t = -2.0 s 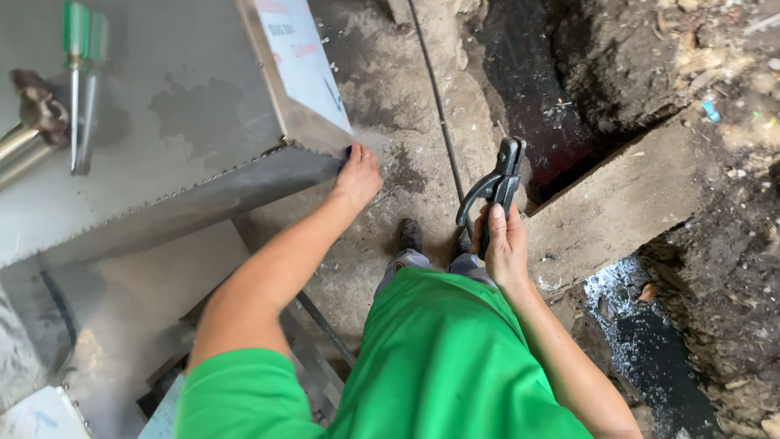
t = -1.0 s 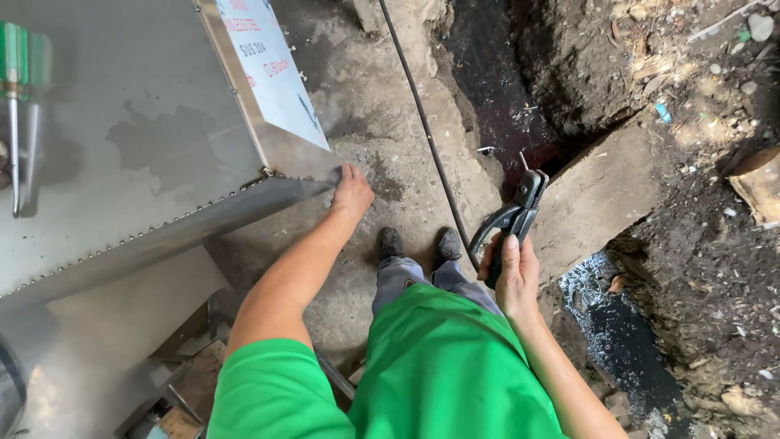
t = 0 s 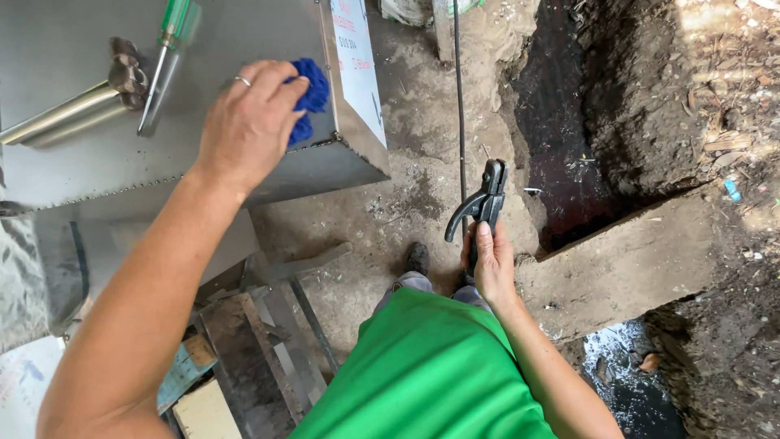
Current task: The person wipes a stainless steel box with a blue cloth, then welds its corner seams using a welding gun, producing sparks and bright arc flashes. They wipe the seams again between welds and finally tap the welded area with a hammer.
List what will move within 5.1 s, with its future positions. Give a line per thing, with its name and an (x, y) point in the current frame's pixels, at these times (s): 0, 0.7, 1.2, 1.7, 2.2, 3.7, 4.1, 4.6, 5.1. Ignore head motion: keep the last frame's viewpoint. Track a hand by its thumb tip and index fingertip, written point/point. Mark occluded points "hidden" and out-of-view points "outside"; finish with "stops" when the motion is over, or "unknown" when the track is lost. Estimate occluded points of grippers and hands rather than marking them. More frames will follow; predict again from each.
black welding electrode holder: (487, 207) (404, 226) (375, 218) (382, 211) (388, 207) (369, 206) stops
blue cloth: (307, 93) (250, 95) stops
left hand: (304, 117)/(306, 89) (354, 231)/(292, 164) (349, 250)/(306, 166) (356, 241)/(296, 156) (360, 227)/(294, 152) (352, 234)/(294, 154) stops
right hand: (484, 225)/(472, 231) (402, 241)/(393, 240) (381, 234)/(363, 231) (382, 229)/(375, 232) (352, 250)/(381, 227) (343, 248)/(364, 227) (343, 248)/(364, 229) (343, 247)/(363, 227) (342, 249)/(359, 220)

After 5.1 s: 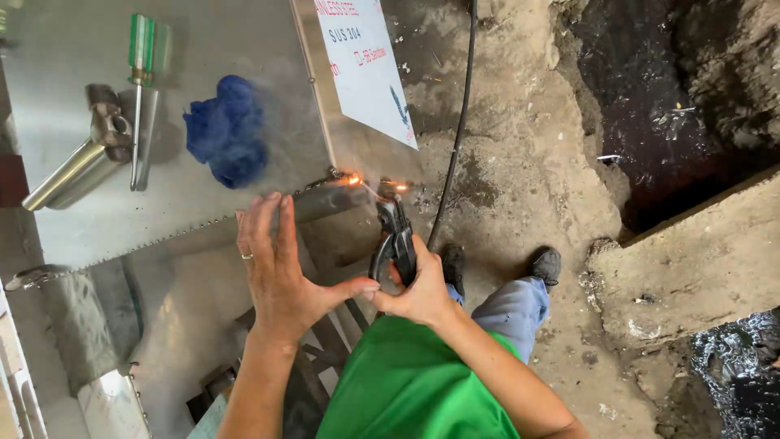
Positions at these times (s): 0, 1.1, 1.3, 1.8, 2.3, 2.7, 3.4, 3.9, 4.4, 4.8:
right hand: (370, 293)/(388, 252) (369, 280)/(377, 256) (371, 289)/(389, 257) (367, 288)/(379, 265) (371, 288)/(391, 258) (370, 288)/(389, 254) (371, 287)/(390, 254) (371, 286)/(393, 261) (369, 283)/(385, 248) (369, 285)/(390, 259)

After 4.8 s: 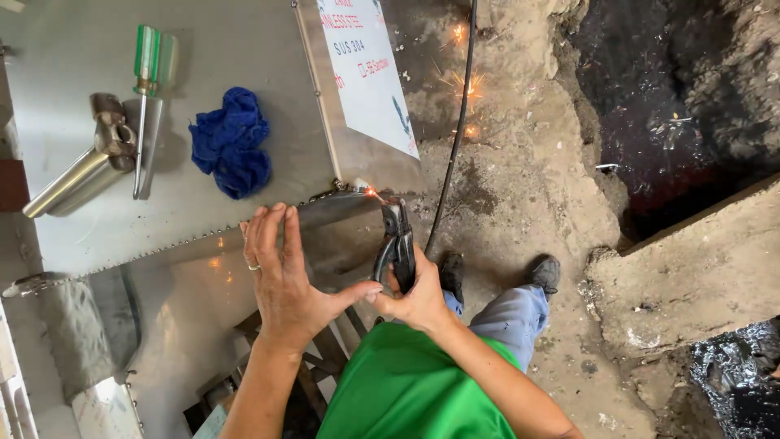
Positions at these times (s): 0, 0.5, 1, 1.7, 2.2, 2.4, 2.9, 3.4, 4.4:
black welding electrode holder: (400, 243) (400, 247) (400, 243) (402, 245) (400, 255) (405, 246) (403, 244) (466, 240) (529, 249)
blue cloth: (232, 143) (232, 143) (232, 143) (232, 143) (232, 143) (232, 143) (232, 143) (281, 143) (362, 161)
left hand: (376, 283)/(288, 210) (374, 286)/(290, 206) (376, 281)/(289, 210) (378, 282)/(288, 210) (373, 286)/(299, 214) (378, 282)/(290, 210) (377, 283)/(288, 211) (282, 145)/(281, 113) (381, 218)/(372, 210)
right hand: (369, 294)/(390, 268) (368, 288)/(382, 250) (369, 294)/(390, 267) (371, 293)/(391, 267) (368, 292)/(387, 264) (372, 294)/(392, 271) (371, 292)/(391, 269) (428, 273)/(448, 264) (502, 294)/(509, 274)

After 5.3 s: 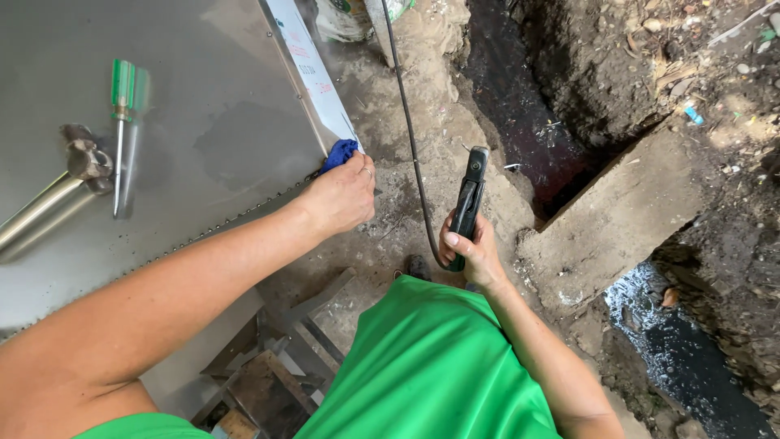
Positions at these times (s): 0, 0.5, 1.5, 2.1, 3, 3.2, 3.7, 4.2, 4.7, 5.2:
black welding electrode holder: (467, 205) (466, 198) (480, 194) (474, 192) (489, 194) (494, 187) (478, 155) (475, 151) (483, 175) (476, 187)
blue cloth: (340, 154) (342, 154) (341, 160) (297, 140) (367, 175) (331, 147) (226, 147) stops
metal-handled ball-peen hammer: (51, 191) (51, 191) (51, 191) (51, 191) (51, 191) (51, 191) (51, 191) (1, 179) (332, 266) (310, 248)
left hand: (356, 204)/(353, 187) (359, 205)/(352, 192) (364, 201)/(357, 192) (335, 181)/(335, 171) (392, 203)/(388, 201) (354, 184)/(354, 173) (84, 161)/(83, 141) (32, 209)/(9, 212) (381, 262)/(343, 262) (357, 240)/(320, 244)
right hand: (447, 237)/(450, 224) (447, 230)/(451, 221) (463, 224)/(463, 218) (455, 222)/(455, 212) (469, 220)/(467, 212) (479, 214)/(474, 206) (460, 190)/(461, 172) (459, 183)/(460, 172) (468, 211)/(471, 196) (463, 226)/(466, 206)

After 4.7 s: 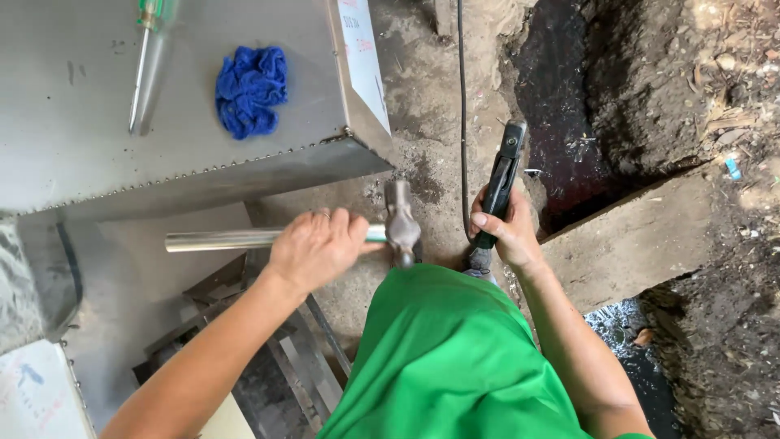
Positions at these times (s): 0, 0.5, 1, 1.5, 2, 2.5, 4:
black welding electrode holder: (501, 183) (491, 193) (486, 195) (485, 195) (481, 198) stops
metal-handled ball-peen hammer: (329, 235) (312, 212) (311, 210) (322, 208) (323, 209) (319, 205) (362, 213)
left hand: (377, 243)/(341, 234) (359, 215)/(323, 210) (353, 216)/(324, 209) (358, 212)/(336, 205) (360, 214)/(336, 206) (362, 209)/(333, 201) (383, 208)/(385, 198)
right hand: (476, 216)/(483, 200) (466, 228)/(475, 209) (459, 232)/(472, 210) (456, 231)/(467, 212) (453, 234)/(465, 214) stops

